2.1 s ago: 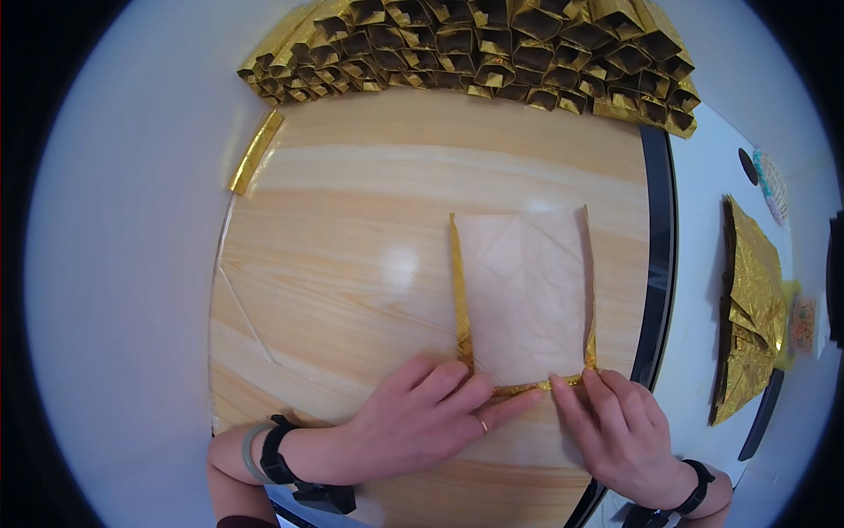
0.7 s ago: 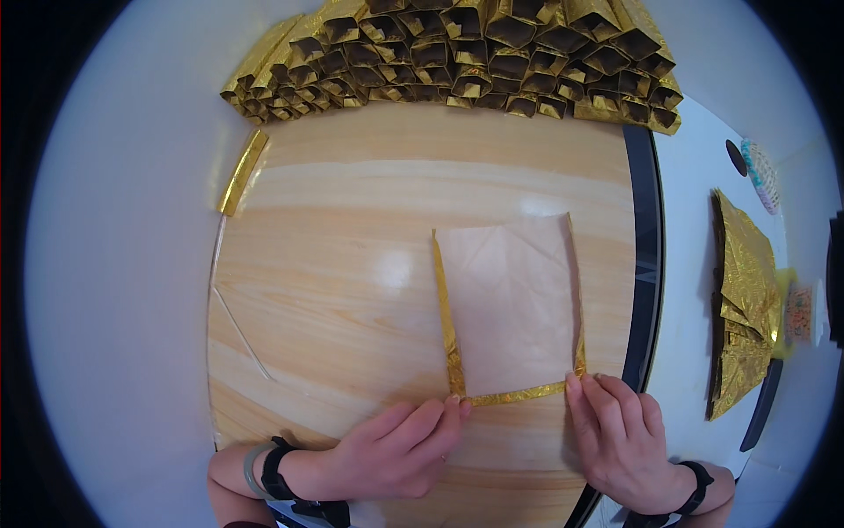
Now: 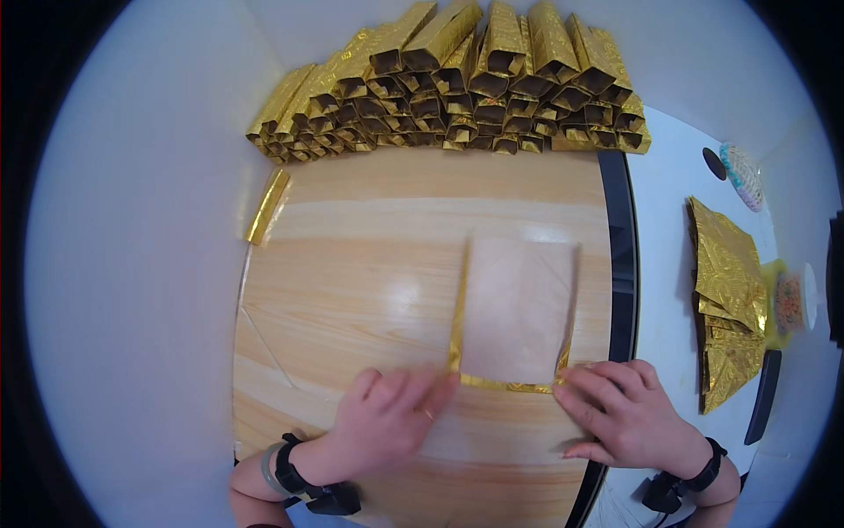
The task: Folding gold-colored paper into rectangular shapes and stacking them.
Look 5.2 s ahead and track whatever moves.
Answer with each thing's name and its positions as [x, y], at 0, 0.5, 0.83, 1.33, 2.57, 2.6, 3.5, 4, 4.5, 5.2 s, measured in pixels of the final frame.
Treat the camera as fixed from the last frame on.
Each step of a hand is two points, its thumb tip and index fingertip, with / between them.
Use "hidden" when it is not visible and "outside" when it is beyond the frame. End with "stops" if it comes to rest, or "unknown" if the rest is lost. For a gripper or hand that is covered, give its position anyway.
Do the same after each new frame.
gold foil paper sheet with beige backing: [514, 314] [529, 353] [531, 348] [545, 340] [519, 344] [518, 346] [482, 347] [487, 347] stops
left hand: [413, 408]/[445, 380] [460, 384]/[460, 337] [468, 403]/[461, 338] [468, 408]/[460, 335] [449, 389]/[450, 303] [445, 386]/[448, 299] [453, 408]/[446, 399] [474, 433]/[462, 415] stops
right hand: [568, 439]/[573, 383] [497, 507]/[471, 426] [509, 496]/[501, 406] [444, 446]/[453, 341] [548, 386]/[586, 294] [550, 389]/[587, 298] [554, 402]/[554, 388] [571, 394]/[577, 383] [573, 410]/[564, 400] [577, 396]/[566, 392]

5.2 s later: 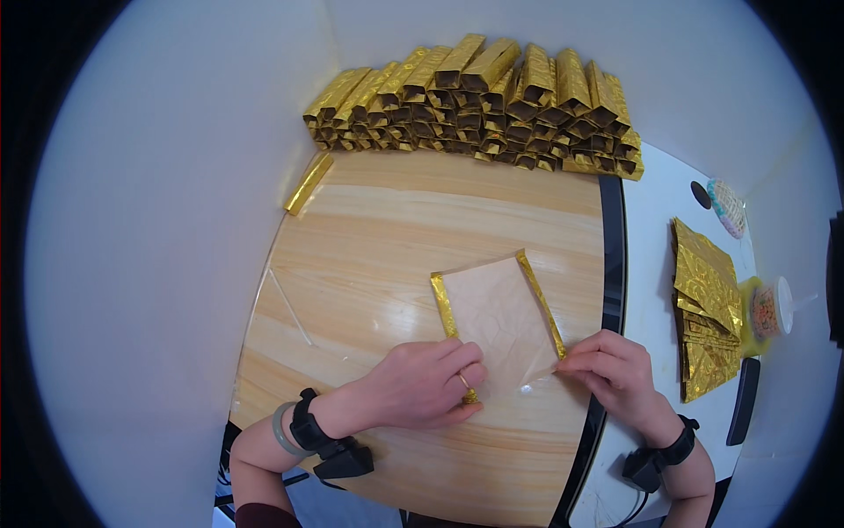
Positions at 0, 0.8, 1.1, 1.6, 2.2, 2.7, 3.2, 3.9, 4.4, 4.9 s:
gold foil paper sheet with beige backing: [498, 325] [501, 321] [499, 319] [497, 319] [496, 318] [496, 319] [497, 318] [495, 319] [496, 320] [496, 304]
left hand: [476, 405]/[470, 381] [467, 395]/[465, 394] [465, 389]/[465, 383] [465, 388]/[463, 383] [470, 392]/[482, 383] [464, 404]/[494, 385] [456, 414]/[492, 382] [450, 415]/[483, 385] [431, 415]/[459, 391] [434, 376]/[460, 348]
right hand: [571, 375]/[562, 366] [564, 377]/[563, 369] [558, 371]/[562, 364] [556, 370]/[564, 362] [550, 368]/[561, 355] [562, 407]/[552, 371] [557, 409]/[546, 365] [568, 406]/[551, 364] [577, 405]/[561, 369] [544, 419]/[518, 384]

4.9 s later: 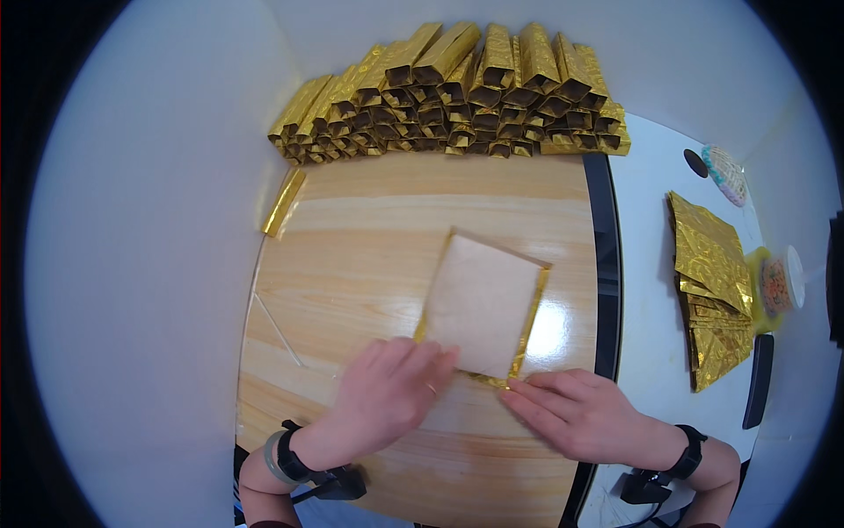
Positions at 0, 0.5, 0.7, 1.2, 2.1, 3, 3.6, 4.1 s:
gold foil paper sheet with beige backing: [483, 308] [470, 308] [476, 311] [483, 320] [501, 327] [511, 335] stops
left hand: [425, 388]/[448, 357] [458, 400]/[472, 389] [465, 398]/[469, 387] [455, 401]/[470, 388] [475, 408]/[482, 396] [468, 407]/[468, 405] [467, 408]/[483, 394] [471, 409]/[468, 392]
right hand: [545, 423]/[512, 390] [583, 316]/[581, 290] [566, 315]/[564, 297] [570, 344]/[564, 332] [585, 367]/[576, 359] [587, 375]/[580, 367] [591, 380]/[573, 370] [562, 395]/[554, 380]

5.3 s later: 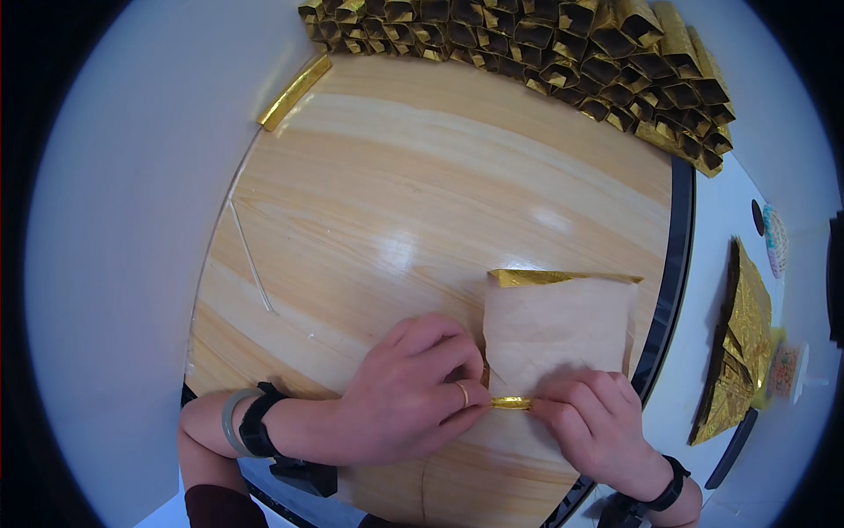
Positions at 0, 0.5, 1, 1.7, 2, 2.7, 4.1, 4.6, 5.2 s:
gold foil paper sheet with beige backing: [557, 338] [562, 341] [562, 341] [560, 340] [560, 344] [549, 349] [548, 355] [544, 356] [540, 359]
left hand: [474, 409]/[480, 402] [472, 412]/[473, 402] [474, 409]/[474, 401] [474, 406]/[469, 398] [473, 426]/[513, 421] [481, 428]/[465, 421] [466, 419]/[511, 413] [440, 419]/[512, 424] [452, 424]/[514, 418]
right hand: [549, 418]/[542, 400] [545, 417]/[550, 406] [540, 413]/[556, 405] [543, 411]/[555, 403] [553, 420]/[570, 400] [611, 425]/[613, 410] [603, 423]/[600, 408] [601, 425]/[602, 413] [596, 420]/[606, 410]

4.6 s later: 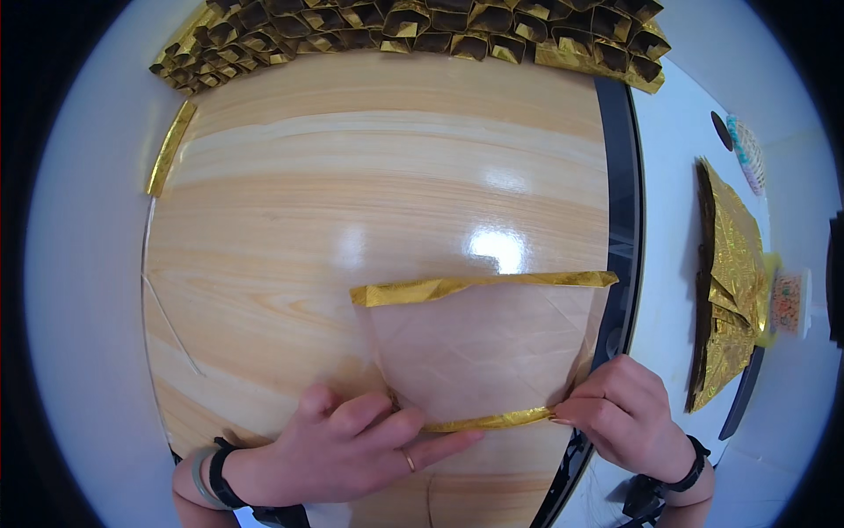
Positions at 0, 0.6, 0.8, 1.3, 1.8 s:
left hand: [390, 438]/[462, 434] [402, 441]/[461, 428] [404, 442]/[461, 428] [412, 446]/[468, 434] [421, 437]/[487, 406]
right hand: [568, 419]/[565, 408] [560, 415]/[567, 407] [569, 419]/[565, 406] [571, 450]/[547, 414] [555, 462]/[530, 418]

